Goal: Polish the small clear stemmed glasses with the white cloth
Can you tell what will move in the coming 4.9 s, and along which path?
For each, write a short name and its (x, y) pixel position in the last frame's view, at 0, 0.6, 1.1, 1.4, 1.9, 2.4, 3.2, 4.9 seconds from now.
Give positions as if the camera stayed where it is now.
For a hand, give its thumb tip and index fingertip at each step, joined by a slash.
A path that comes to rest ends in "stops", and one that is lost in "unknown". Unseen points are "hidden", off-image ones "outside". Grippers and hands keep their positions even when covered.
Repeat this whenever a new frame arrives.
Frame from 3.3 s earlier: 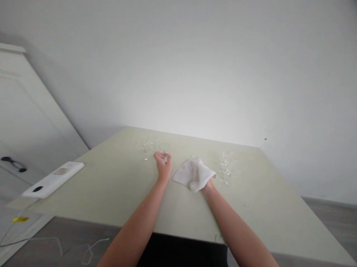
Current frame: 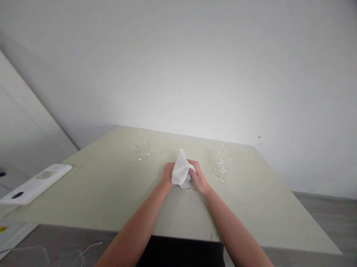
white cloth: (182, 171) (192, 182) (191, 183) (191, 181) (192, 179) (189, 177) (189, 176) (187, 184)
small clear stemmed glass: (180, 170) (183, 174) (183, 174) (183, 173) (183, 170) (184, 163) stops
right hand: (188, 172)/(186, 162) (189, 179)/(189, 179) (189, 178)/(188, 178) (190, 176)/(187, 176) (189, 175)/(188, 170) (184, 175)/(186, 162) (189, 176)/(189, 178) (185, 175)/(183, 176)

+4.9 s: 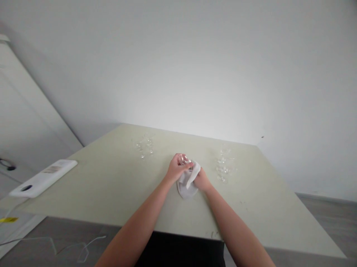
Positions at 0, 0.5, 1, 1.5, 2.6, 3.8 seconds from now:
white cloth: (189, 182) (190, 174) (193, 176) (184, 189) (186, 182) hidden
small clear stemmed glass: (185, 162) (180, 157) (187, 159) (200, 152) (214, 154) hidden
left hand: (192, 164)/(185, 157) (182, 154)/(181, 150) (194, 165)/(186, 149) (206, 154)/(198, 143) (193, 147)/(189, 141) (147, 150)/(134, 145)
right hand: (187, 173)/(185, 174) (193, 166)/(191, 165) (192, 166)/(191, 165) (185, 178)/(180, 178) (186, 172)/(183, 174) unknown

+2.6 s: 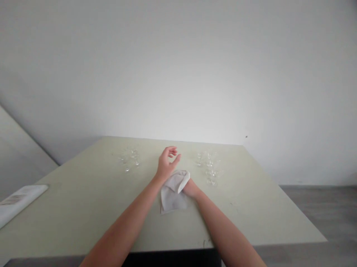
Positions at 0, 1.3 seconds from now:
left hand: (179, 155)/(175, 149) (133, 163)/(117, 159)

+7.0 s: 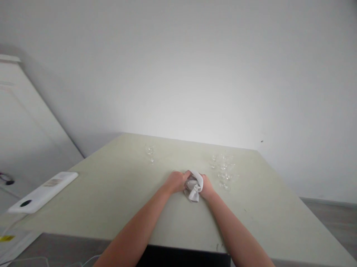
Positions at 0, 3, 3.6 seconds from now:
white cloth: (194, 186) (193, 197) (189, 188)
small clear stemmed glass: (187, 182) (187, 170) (182, 164)
left hand: (186, 184)/(189, 176) (185, 167)/(189, 164) (189, 170)/(183, 156)
right hand: (193, 186)/(190, 182) (189, 181)/(187, 182) (190, 177)/(189, 175)

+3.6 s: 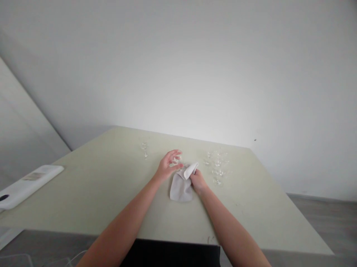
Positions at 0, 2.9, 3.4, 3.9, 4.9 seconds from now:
small clear stemmed glass: (177, 159) hidden (208, 166) stops
small clear stemmed glass: (143, 148) (143, 148) (144, 146) (177, 169) hidden

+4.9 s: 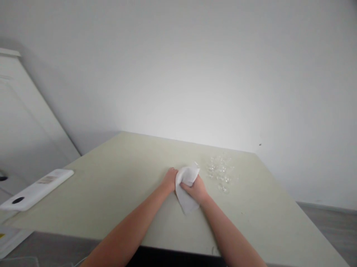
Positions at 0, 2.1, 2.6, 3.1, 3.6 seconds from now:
white cloth: (187, 185) (185, 187) (188, 186) (187, 192) (187, 194)
small clear stemmed glass: hidden (175, 173) (181, 174) (184, 181) (182, 182)
left hand: (182, 176)/(182, 179) (183, 176)/(183, 173) (182, 174)/(181, 173) (182, 182)/(186, 179) (181, 183)/(184, 180)
right hand: (183, 183)/(185, 174) (184, 180)/(184, 175) (188, 177)/(185, 175) (184, 183)/(183, 182) (186, 186)/(188, 189)

